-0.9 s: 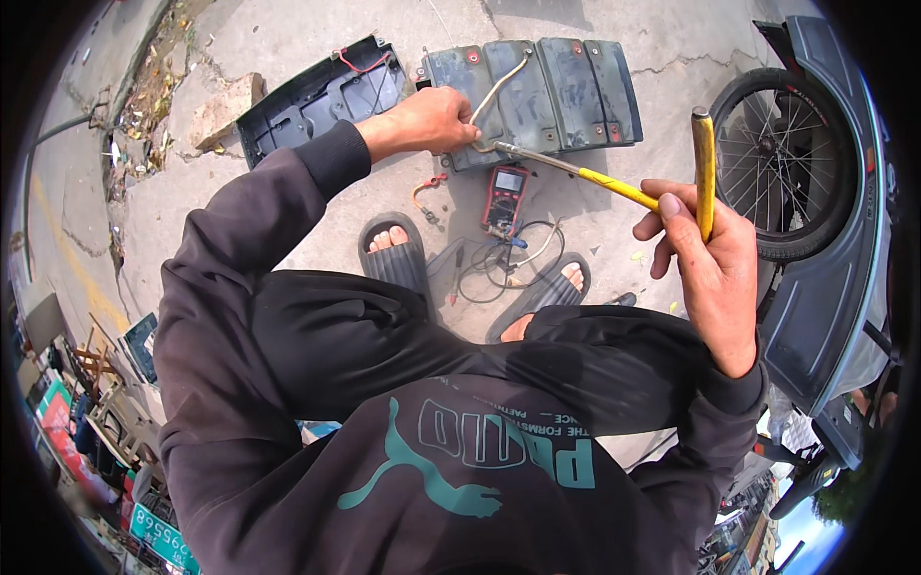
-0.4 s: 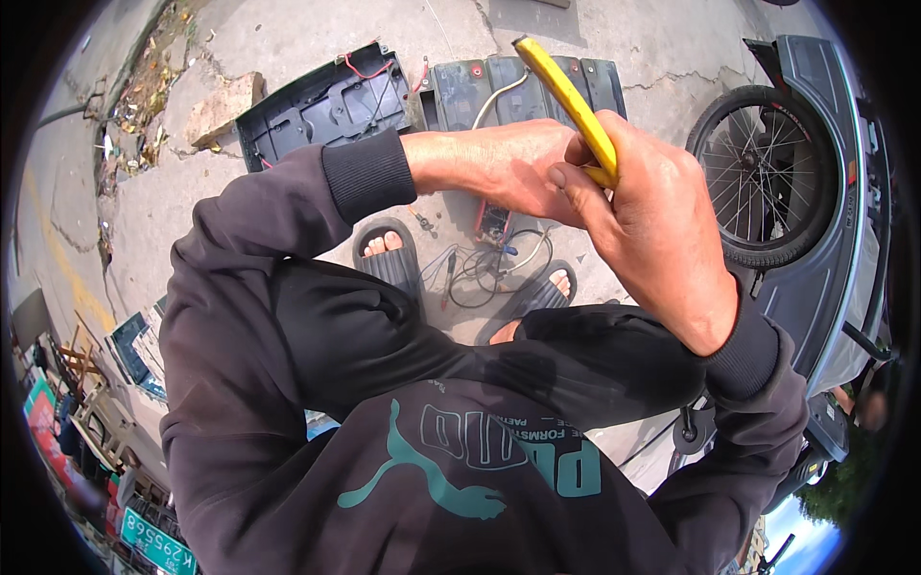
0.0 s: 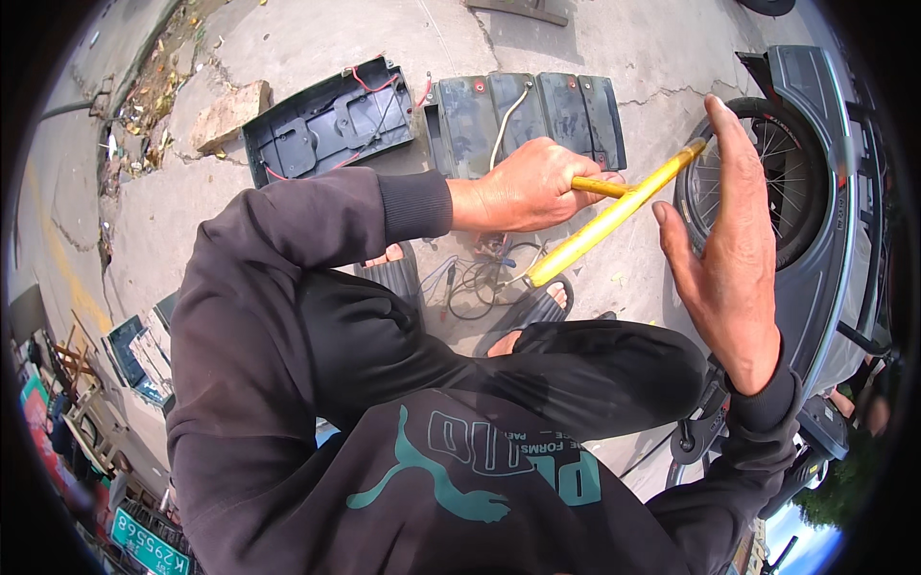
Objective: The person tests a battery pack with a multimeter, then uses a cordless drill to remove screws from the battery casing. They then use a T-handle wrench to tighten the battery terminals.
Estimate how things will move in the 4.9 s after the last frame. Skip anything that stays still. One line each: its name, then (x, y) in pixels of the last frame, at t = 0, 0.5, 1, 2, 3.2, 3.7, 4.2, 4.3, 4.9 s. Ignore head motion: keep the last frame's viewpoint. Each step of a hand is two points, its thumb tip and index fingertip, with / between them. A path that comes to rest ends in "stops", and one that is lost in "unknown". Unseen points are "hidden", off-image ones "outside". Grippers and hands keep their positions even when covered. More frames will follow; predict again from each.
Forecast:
yellow T-handle wrench: (590, 185) (571, 164) (561, 177) (557, 135) (582, 124) (574, 124) (598, 131) (644, 149) (694, 235)
small metal socket: (504, 170) (502, 170) hidden hidden hidden hidden hidden (554, 209) (627, 252)
left hand: (608, 199)/(592, 192) (489, 192)/(515, 154) (567, 204)/(587, 189) (570, 162)/(576, 154) (581, 166)/(578, 154) (575, 164)/(567, 154) (603, 165)/(580, 150) (655, 181)/(624, 169) (616, 262)/(614, 246)
right hand: (675, 196)/(710, 109) (607, 193)/(594, 158) (695, 124)/(725, 53) (712, 167)/(716, 151) (702, 170)/(701, 151) (708, 175)/(706, 153) (712, 200)/(711, 168) (696, 244)/(699, 201) (749, 211)/(721, 207)

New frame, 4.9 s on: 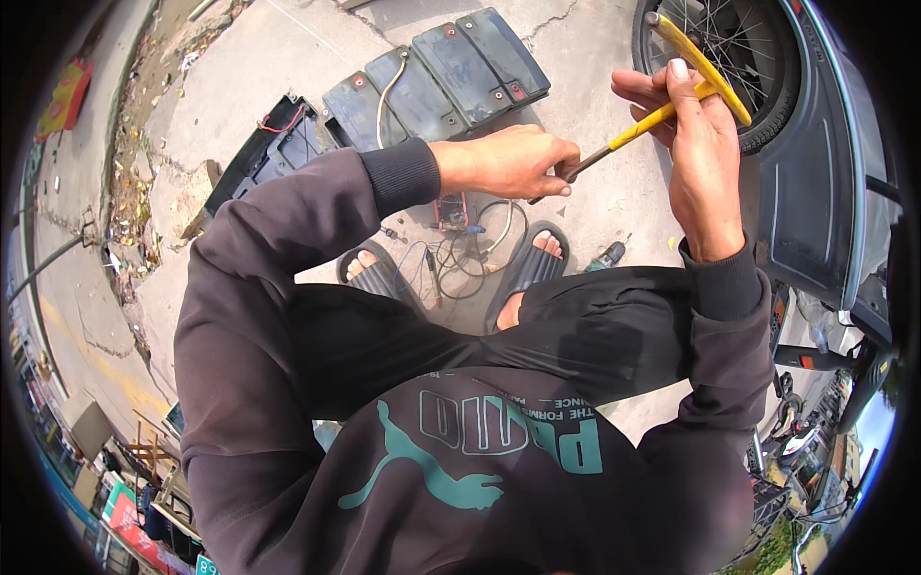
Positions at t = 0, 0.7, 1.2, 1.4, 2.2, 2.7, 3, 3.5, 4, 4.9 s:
yellow T-handle wrench: (639, 128) (671, 111) (687, 116) (673, 112) outside outside outside outside outside outside
small metal socket: (564, 177) (538, 142) (519, 164) hidden hidden hidden hidden hidden hidden hidden
left hand: (568, 192)/(563, 176) (529, 156)/(538, 153) (518, 161)/(521, 166) (509, 178)/(487, 193) (386, 114)/(366, 125) (389, 119)/(373, 131) stops
right hand: (682, 68)/(649, 79) (737, 78)/(708, 80) (752, 96)/(729, 98) (716, 82)/(695, 82) unknown

